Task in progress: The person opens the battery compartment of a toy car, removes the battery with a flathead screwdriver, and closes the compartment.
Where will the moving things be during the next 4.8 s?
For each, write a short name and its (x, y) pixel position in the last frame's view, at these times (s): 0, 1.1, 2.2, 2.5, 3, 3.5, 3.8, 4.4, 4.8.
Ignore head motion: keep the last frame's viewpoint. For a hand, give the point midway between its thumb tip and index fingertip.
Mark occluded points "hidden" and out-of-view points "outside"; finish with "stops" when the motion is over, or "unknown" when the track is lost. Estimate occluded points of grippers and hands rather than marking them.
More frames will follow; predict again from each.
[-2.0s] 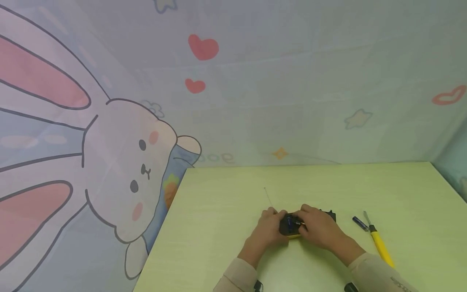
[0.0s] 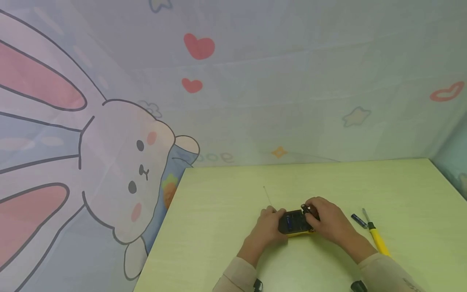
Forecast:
black and gold battery: (307, 209) (347, 217) (353, 228) (352, 227) (353, 229) (355, 231) stops
right hand: (300, 207) (336, 215) (346, 224) (347, 223) (336, 214) (316, 215) (304, 214) (286, 219) (283, 222)

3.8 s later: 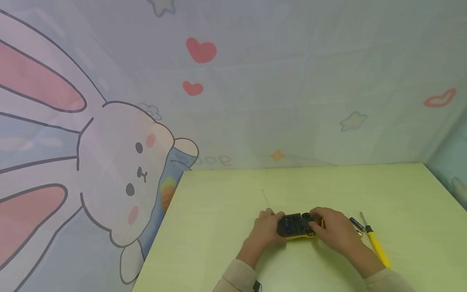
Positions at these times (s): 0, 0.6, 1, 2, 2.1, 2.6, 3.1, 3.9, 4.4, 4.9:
blue battery: (287, 225) (287, 225) (286, 226) (288, 223) (287, 224) (290, 222) (291, 220) (307, 217) (317, 219) (332, 221)
right hand: (302, 215) (285, 221) (282, 224) (281, 223) (281, 224) (287, 219) (287, 218) (300, 215) (308, 216) (321, 218)

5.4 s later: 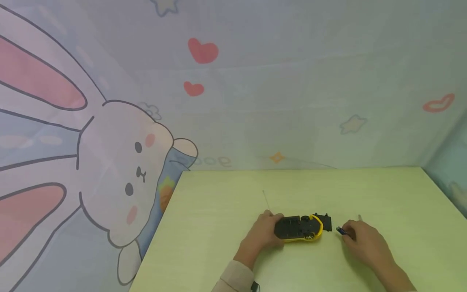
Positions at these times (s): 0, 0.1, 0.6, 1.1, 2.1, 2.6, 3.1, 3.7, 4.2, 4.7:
black battery cover: (325, 222) (325, 222) (325, 222) (325, 222) (325, 222) (325, 220) (325, 217) (324, 214) (328, 208) (314, 204)
right hand: (334, 229) (336, 231) (338, 235) (335, 228) (314, 212) (315, 213) (313, 213) (313, 211) (319, 200) (307, 196)

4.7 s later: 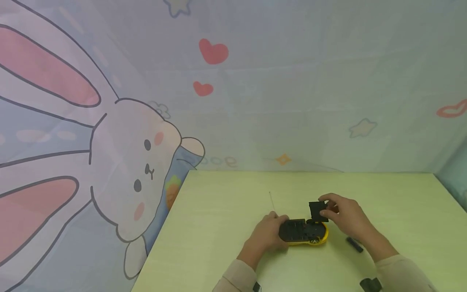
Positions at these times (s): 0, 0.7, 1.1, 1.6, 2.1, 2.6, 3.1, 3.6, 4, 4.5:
black battery cover: (319, 212) (301, 224) (297, 227) stops
right hand: (312, 203) (296, 215) (292, 217) (291, 216) (291, 216) (291, 216) (290, 216) (291, 218) stops

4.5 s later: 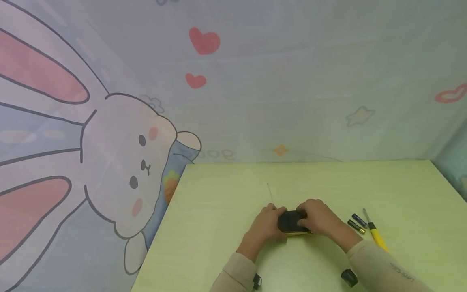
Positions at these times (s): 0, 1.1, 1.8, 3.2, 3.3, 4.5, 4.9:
right hand: (291, 214) (294, 219) (302, 206) (298, 204) (298, 204) (296, 209) (295, 209)

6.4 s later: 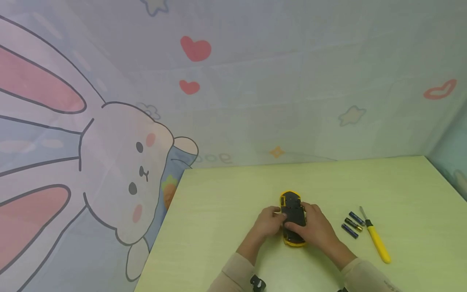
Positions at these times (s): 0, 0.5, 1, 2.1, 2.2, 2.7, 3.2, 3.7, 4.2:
right hand: (288, 208) (286, 213) (291, 211) (297, 202) (296, 203) (293, 204) (295, 206) (297, 208) (297, 210)

